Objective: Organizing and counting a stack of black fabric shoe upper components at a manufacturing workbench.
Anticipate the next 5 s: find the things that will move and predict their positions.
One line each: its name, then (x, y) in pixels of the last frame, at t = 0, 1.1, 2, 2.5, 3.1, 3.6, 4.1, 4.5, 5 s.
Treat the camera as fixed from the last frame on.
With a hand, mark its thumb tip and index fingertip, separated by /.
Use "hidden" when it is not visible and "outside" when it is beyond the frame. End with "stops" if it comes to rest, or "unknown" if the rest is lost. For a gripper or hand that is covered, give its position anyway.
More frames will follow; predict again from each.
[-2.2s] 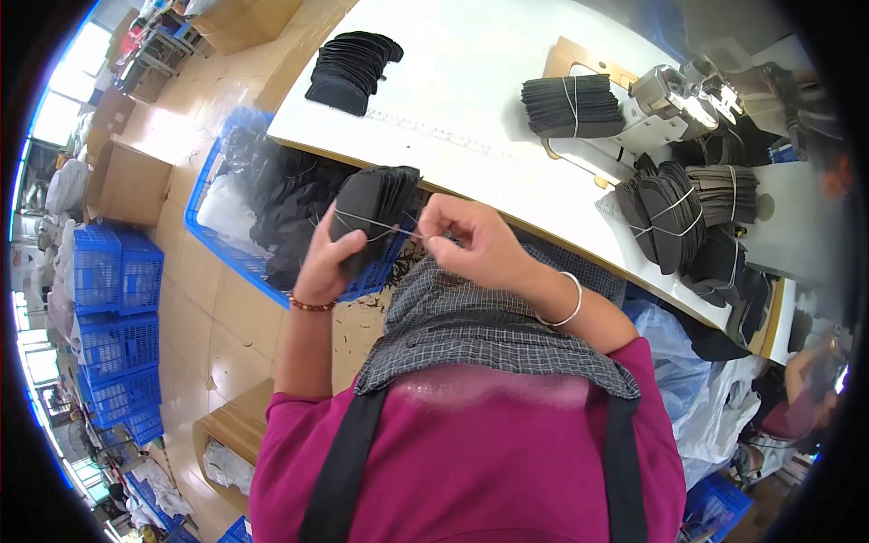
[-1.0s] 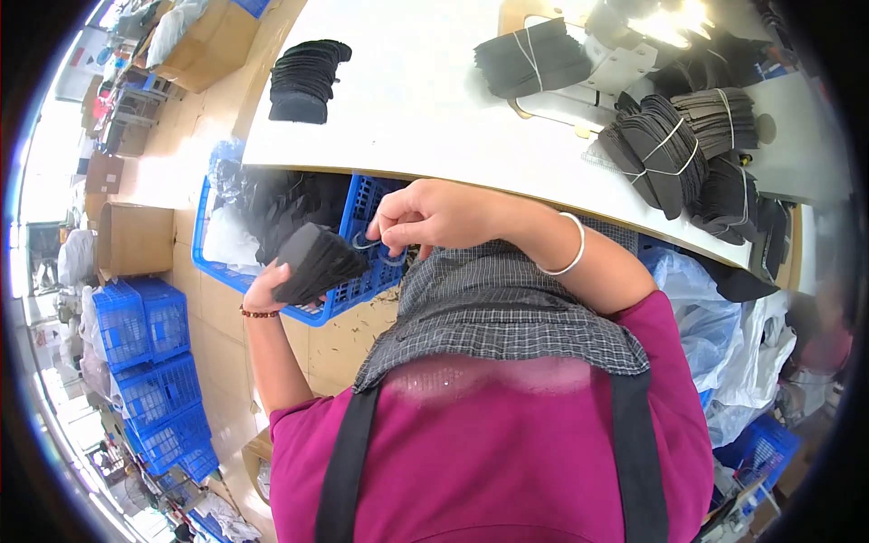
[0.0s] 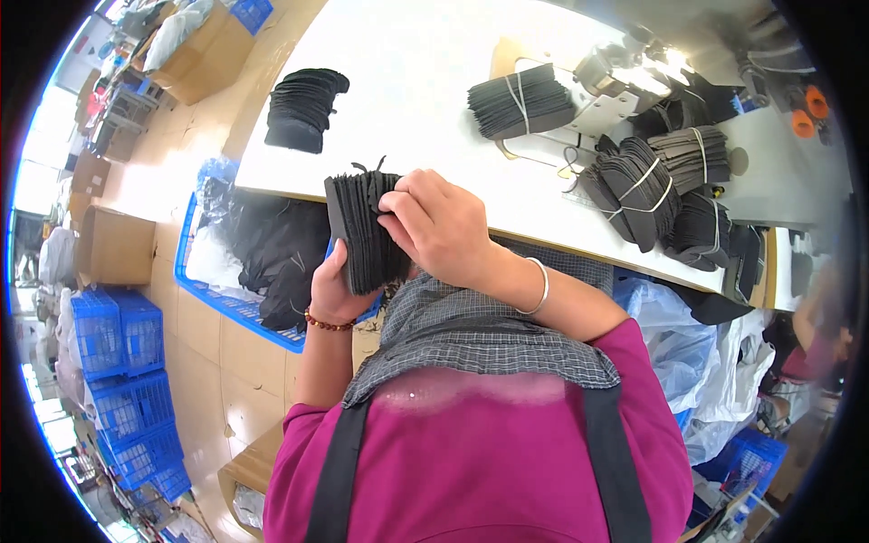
stack of black fabric pieces: (367, 228) (303, 257) (380, 207) (438, 157) (433, 155) (432, 157) stops
left hand: (328, 237)/(374, 212) (256, 262)/(323, 230) (379, 256)/(383, 184) (415, 203)/(438, 116) (421, 207)/(419, 109) (416, 206)/(408, 98) (412, 204)/(411, 101) (412, 203)/(425, 128) (409, 207)/(431, 149)
right hand: (387, 218)/(390, 204) (388, 264)/(380, 257) (434, 213)/(421, 201) (476, 186)/(480, 176) (478, 177)/(483, 172) (420, 261)/(420, 256) (465, 169)/(459, 162) (470, 149)/(472, 146) (455, 146)/(457, 143)

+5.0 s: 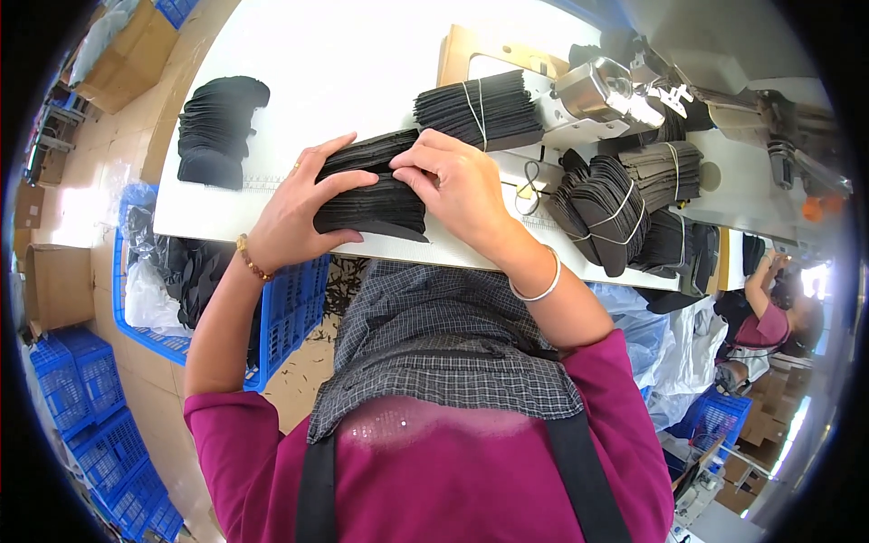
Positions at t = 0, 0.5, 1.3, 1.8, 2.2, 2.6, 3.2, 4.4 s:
stack of black fabric pieces: (372, 190) (371, 185) (372, 191) (373, 192) (371, 193) (372, 193) (374, 192) (362, 206)
left hand: (350, 240)/(373, 175) (353, 235)/(355, 157) (358, 241)/(344, 125) (356, 240)/(348, 127) (361, 238)/(354, 132) (355, 229)/(353, 131) (360, 238)/(354, 132) (330, 256)/(298, 225)
right hand: (401, 170)/(404, 167) (390, 274)/(394, 272) (412, 214)/(416, 207) (410, 225)/(416, 215) (408, 230)/(384, 221) (404, 226)/(391, 220) (359, 319)/(333, 305) (393, 238)/(385, 157)

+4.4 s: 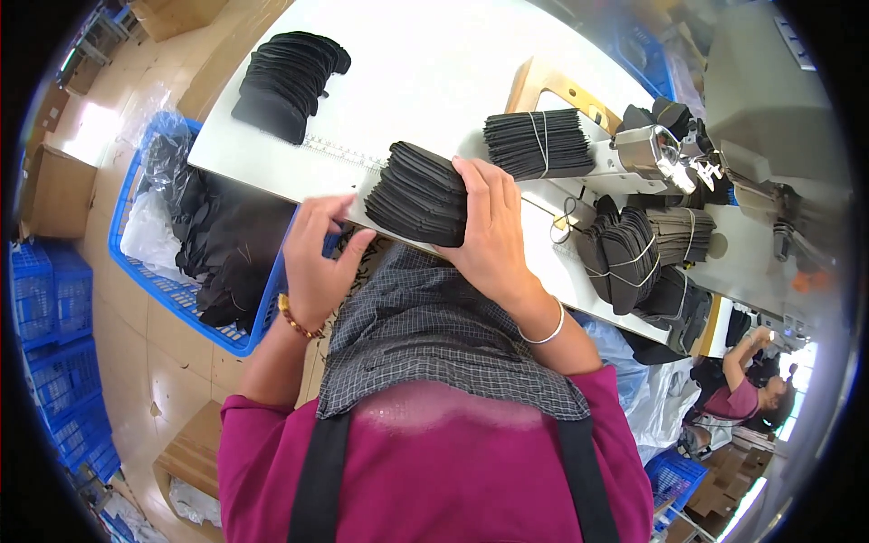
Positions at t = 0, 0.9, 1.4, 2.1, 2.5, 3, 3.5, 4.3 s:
stack of black fabric pieces: (418, 195) (433, 209) (439, 220) (445, 222) (445, 216) (447, 222) (432, 215) (361, 152)
left hand: (371, 234)/(349, 196) (425, 214)/(438, 192) (446, 230)/(446, 201) (453, 239)/(444, 203) (456, 243)/(437, 197) (459, 239)/(444, 198) (441, 235)/(441, 194) (363, 177)/(359, 141)
right hand: (434, 234)/(459, 157) (462, 230)/(479, 188) (463, 241)/(481, 198) (473, 238)/(481, 223) (485, 232)/(488, 222) (486, 239)/(485, 222) (465, 245)/(471, 235) (383, 295)/(383, 287)

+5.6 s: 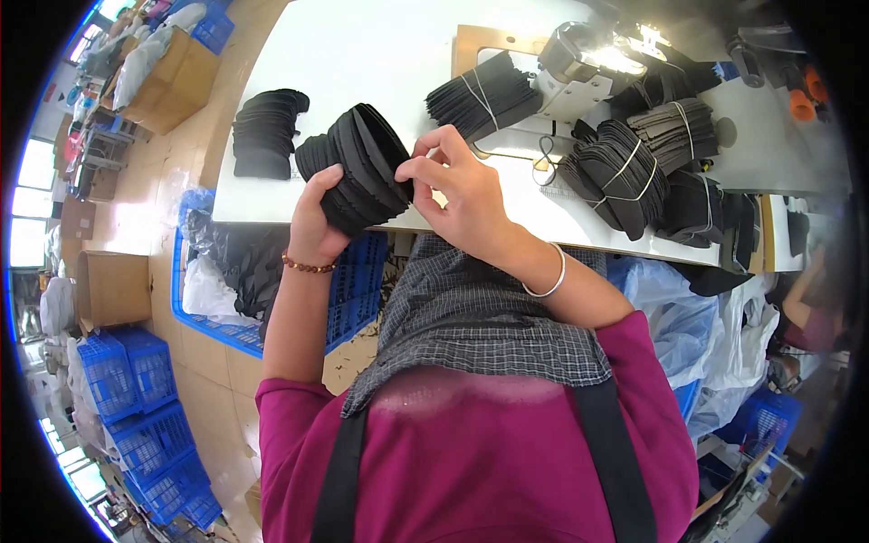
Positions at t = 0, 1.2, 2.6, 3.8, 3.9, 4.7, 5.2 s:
stack of black fabric pieces: (357, 168) (350, 173) (422, 180) (406, 188) (405, 187) (414, 208) (422, 236)
left hand: (333, 168)/(361, 150) (327, 161)/(369, 147) (452, 229)/(439, 153) (392, 208)/(402, 125) (393, 208)/(403, 124) (411, 224)/(420, 188) (393, 238)/(435, 204)
right hand: (418, 184)/(406, 175) (394, 245)/(389, 238) (425, 233)/(441, 146) (426, 257)/(421, 142) (421, 257)/(417, 137) (421, 261)/(449, 166) (460, 235)/(453, 198)

